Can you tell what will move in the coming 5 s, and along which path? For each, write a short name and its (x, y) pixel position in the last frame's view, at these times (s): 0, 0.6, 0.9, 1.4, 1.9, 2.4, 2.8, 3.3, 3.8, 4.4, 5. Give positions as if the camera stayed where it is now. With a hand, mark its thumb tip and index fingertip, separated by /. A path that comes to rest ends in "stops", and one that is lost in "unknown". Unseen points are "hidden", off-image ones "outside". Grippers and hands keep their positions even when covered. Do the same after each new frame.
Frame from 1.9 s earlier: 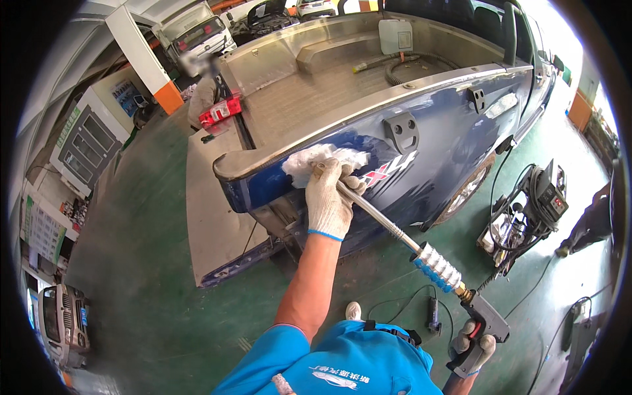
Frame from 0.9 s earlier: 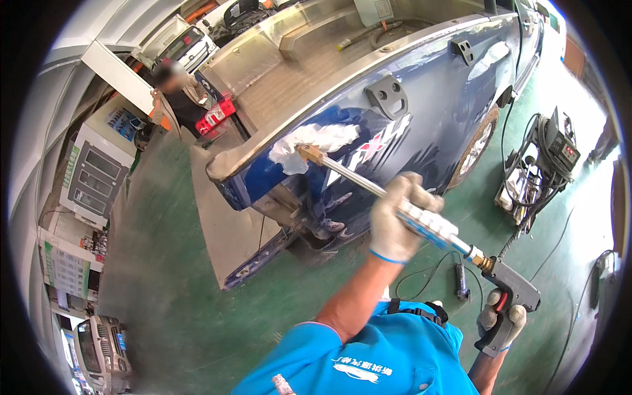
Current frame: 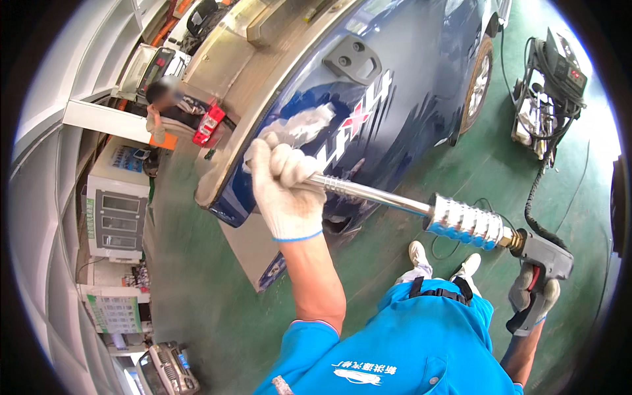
slide hammer dent puller gun: (462, 222) (492, 207) (485, 211) (432, 270) (423, 281) (433, 271) (441, 267) (446, 263) (449, 257) (462, 255) (497, 283)
left hand: (253, 144)/(271, 145) (282, 178)/(272, 137) (294, 162)/(288, 129) (373, 210)/(392, 193) (367, 211)/(384, 213) (354, 203)/(369, 191) (347, 195)/(362, 182) (344, 192)/(362, 175) (346, 188)/(358, 170) (376, 209)/(398, 178) (453, 243)/(484, 233)
right hand: (548, 283)/(527, 265) (504, 285)/(484, 249) (473, 297)/(463, 252) (472, 337)/(453, 333) (468, 352)/(460, 337) (488, 358)/(482, 337) (500, 361)/(499, 326) (510, 362)/(508, 333) (523, 353)/(513, 337) (533, 354)/(525, 332) (550, 370)/(540, 353)

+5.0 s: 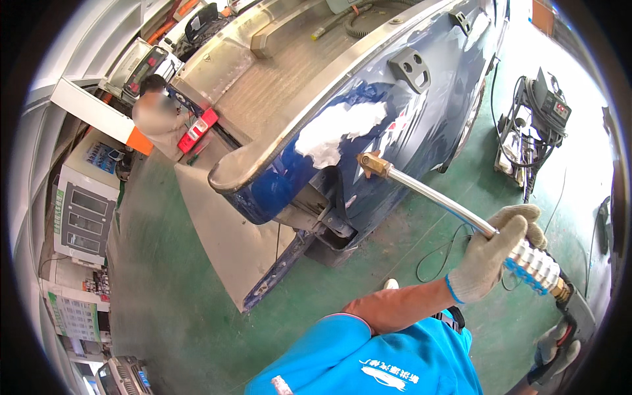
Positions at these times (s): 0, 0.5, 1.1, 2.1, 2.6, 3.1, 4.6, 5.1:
slide hammer dent puller gun: (530, 265) (510, 243) (512, 242) (525, 237) (522, 235) (517, 226) (517, 223) (519, 236)
left hand: (518, 221)/(534, 212) (492, 189)/(511, 185) (495, 189)/(511, 185) (490, 172)/(512, 159) (295, 111)/(316, 136) (330, 112)/(337, 122) (336, 112)/(359, 119) (336, 120)/(352, 130)
right hand: (576, 332)/(563, 324) (562, 325)/(548, 318) (565, 319)/(552, 314) (587, 319)/(575, 299) (588, 314)/(578, 294) (582, 303)/(573, 277) (589, 304)/(579, 272) (574, 309)/(567, 278)

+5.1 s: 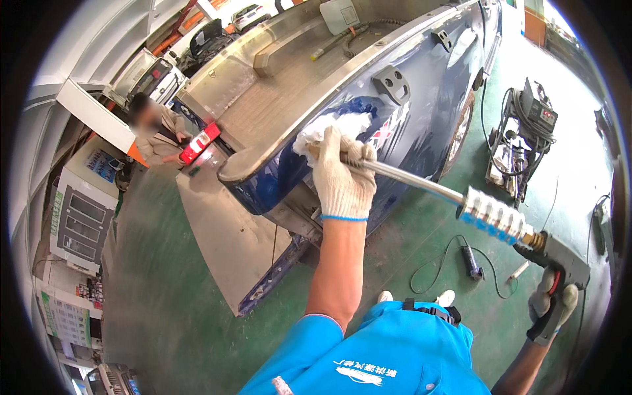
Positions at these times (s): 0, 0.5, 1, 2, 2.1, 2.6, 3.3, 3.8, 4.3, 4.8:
slide hammer dent puller gun: (490, 215) (472, 217) (473, 215) (479, 209) (480, 209) (478, 207) (478, 203) (477, 207) (480, 205) (480, 200)
left hand: (325, 127)/(337, 134) (327, 129)/(336, 134) (321, 130)/(333, 132) (316, 127)/(334, 132) (302, 119)/(316, 134) (320, 127)/(326, 131) (318, 129)/(326, 130) (441, 158)/(458, 164) (343, 144)/(372, 137) (317, 115)/(325, 134)
right hand: (565, 289)/(554, 261) (546, 290)/(534, 265) (548, 288)/(536, 259) (562, 281)/(544, 261) (562, 283)/(548, 259) (559, 272)/(543, 250) (558, 274)/(544, 248) (559, 278)/(540, 251) (566, 272)/(546, 247) (568, 260)/(546, 244)

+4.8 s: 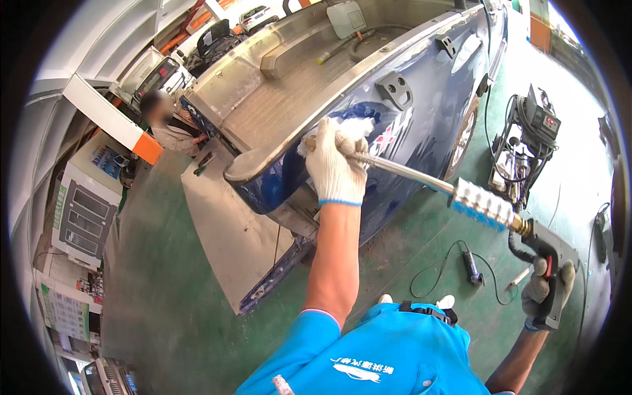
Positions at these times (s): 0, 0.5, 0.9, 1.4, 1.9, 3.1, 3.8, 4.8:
left hand: (324, 118)/(331, 136) (331, 129)/(343, 135) (330, 130)/(342, 135) (422, 158)/(434, 156) (402, 150)/(426, 150) (334, 134)/(339, 141) (352, 147)/(366, 138) (310, 124)/(317, 144)
right hand: (566, 267)/(545, 251) (552, 271)/(533, 251) (556, 268)/(534, 257) (558, 266)/(535, 251) (562, 268)/(542, 252) (552, 272)/(529, 259) (563, 270)/(541, 255) (561, 282)/(543, 253)

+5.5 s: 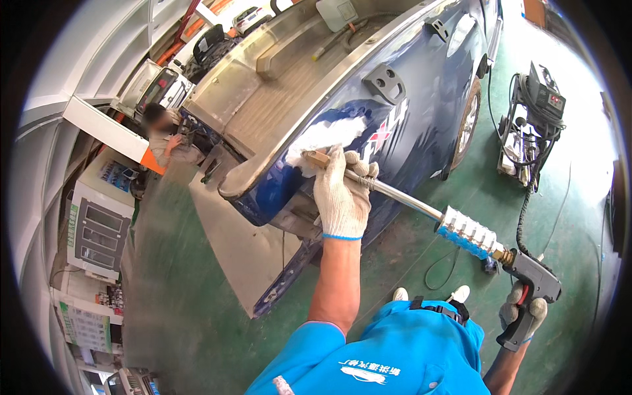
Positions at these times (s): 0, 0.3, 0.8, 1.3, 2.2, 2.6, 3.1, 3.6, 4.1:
slide hammer dent puller gun: (465, 233) (466, 229) (469, 226) (468, 223) (479, 227) (471, 214) (471, 213) (470, 230) (468, 223)
left hand: (334, 153)/(344, 147) (332, 152)/(340, 146) (366, 168)/(383, 159) (421, 174)/(443, 179) (321, 140)/(332, 146) (320, 140)/(330, 140) (316, 139)/(327, 139) (328, 157)/(334, 152) (325, 150)/(332, 145)
right hand: (535, 303)/(525, 276) (537, 300)/(525, 274) (541, 297)/(532, 270) (554, 291)/(538, 264) (558, 281)/(536, 267) (554, 276)/(534, 252) (556, 273)/(535, 251) (548, 288)/(530, 269) (548, 284)/(529, 265)

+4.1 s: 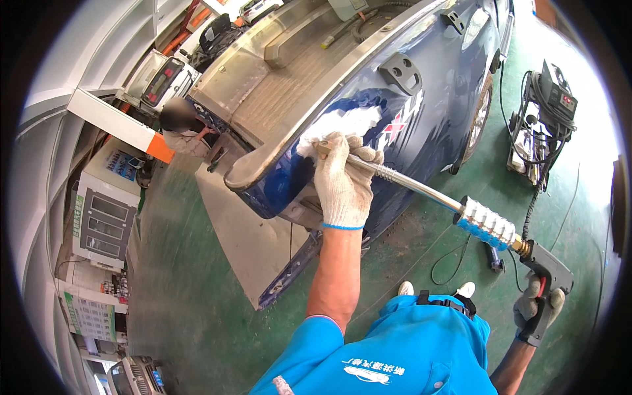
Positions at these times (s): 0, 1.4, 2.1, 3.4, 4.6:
slide hammer dent puller gun: (484, 223) (494, 219) (488, 218) (445, 199) (471, 256)
left hand: (338, 140)/(345, 136) (356, 142)/(374, 141) (336, 135)/(345, 139) (403, 142)/(420, 159) (355, 156)/(370, 151)
right hand: (556, 290)/(539, 268) (571, 285)/(553, 267) (566, 277)/(546, 256) (570, 278)/(549, 253) (511, 311)/(491, 311)

